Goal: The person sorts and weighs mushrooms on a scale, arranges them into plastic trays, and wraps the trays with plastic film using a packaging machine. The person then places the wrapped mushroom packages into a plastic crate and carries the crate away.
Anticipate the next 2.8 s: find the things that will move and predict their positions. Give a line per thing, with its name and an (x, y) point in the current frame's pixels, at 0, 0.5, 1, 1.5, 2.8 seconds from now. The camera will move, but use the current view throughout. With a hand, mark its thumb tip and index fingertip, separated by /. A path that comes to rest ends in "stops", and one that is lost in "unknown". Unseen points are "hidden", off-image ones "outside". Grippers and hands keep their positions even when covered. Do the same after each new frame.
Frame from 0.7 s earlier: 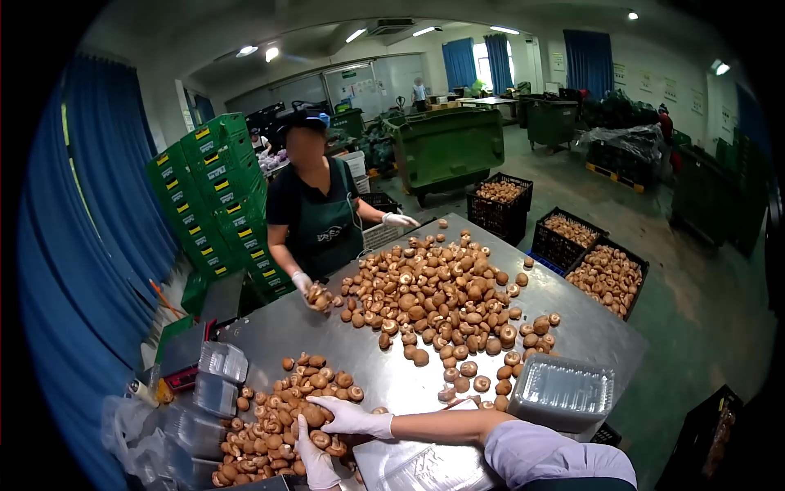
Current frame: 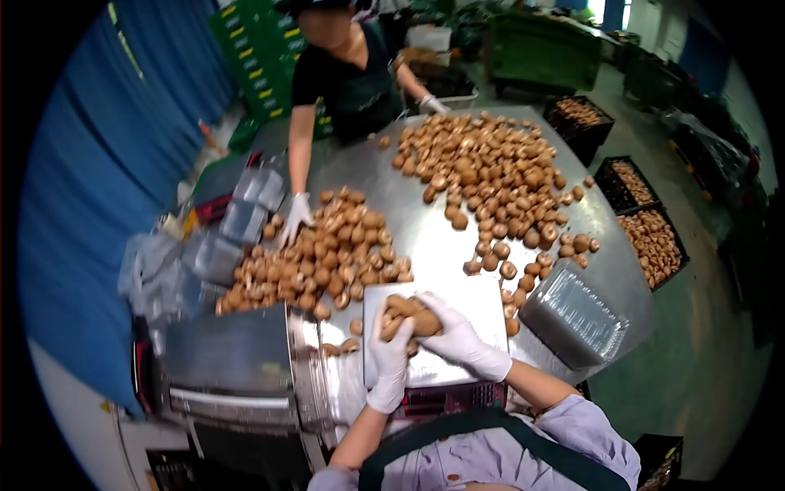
handful of brown mushrooms: (410, 319) (426, 342) (428, 340) (434, 336) (435, 339)
single round brown mushroom: hidden (423, 291) (423, 291) (465, 277) (472, 308)
left hand: (410, 321)/(391, 302) (428, 378)/(412, 344) (411, 366)/(381, 339) (427, 366)/(416, 339) (390, 339)/(371, 314)
right hand: (419, 337)/(417, 295) (457, 357)/(449, 323) (442, 298)/(442, 266) (464, 286)/(459, 265) (507, 281)/(492, 274)

